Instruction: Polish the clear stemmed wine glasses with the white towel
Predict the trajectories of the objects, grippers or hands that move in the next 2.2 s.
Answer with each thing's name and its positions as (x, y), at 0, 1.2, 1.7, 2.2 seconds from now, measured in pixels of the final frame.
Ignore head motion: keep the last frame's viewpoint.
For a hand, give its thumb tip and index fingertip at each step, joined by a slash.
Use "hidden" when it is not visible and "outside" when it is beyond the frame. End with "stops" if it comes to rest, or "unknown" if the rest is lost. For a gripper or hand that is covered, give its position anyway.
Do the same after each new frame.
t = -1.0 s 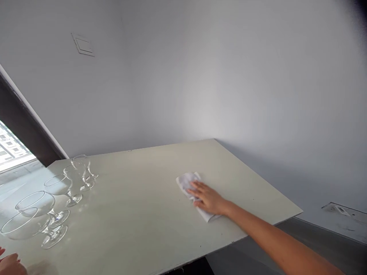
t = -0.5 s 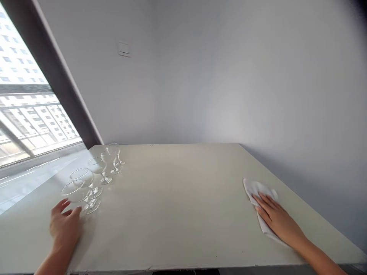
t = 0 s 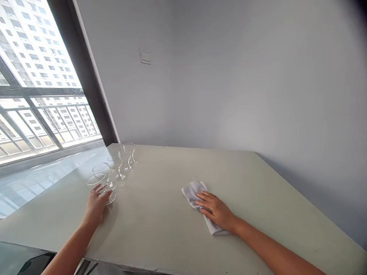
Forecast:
white towel: (202, 203) (204, 178) (185, 191) (189, 189)
clear stemmed wine glass: (102, 186) (178, 173) (177, 177) (180, 174)
left hand: (114, 188)/(105, 184) (180, 176)/(174, 166) (178, 179)/(178, 170) (178, 178)/(183, 168)
right hand: (202, 210)/(195, 202) (209, 171)/(208, 172) (184, 188)/(184, 177) (188, 182)/(184, 177)

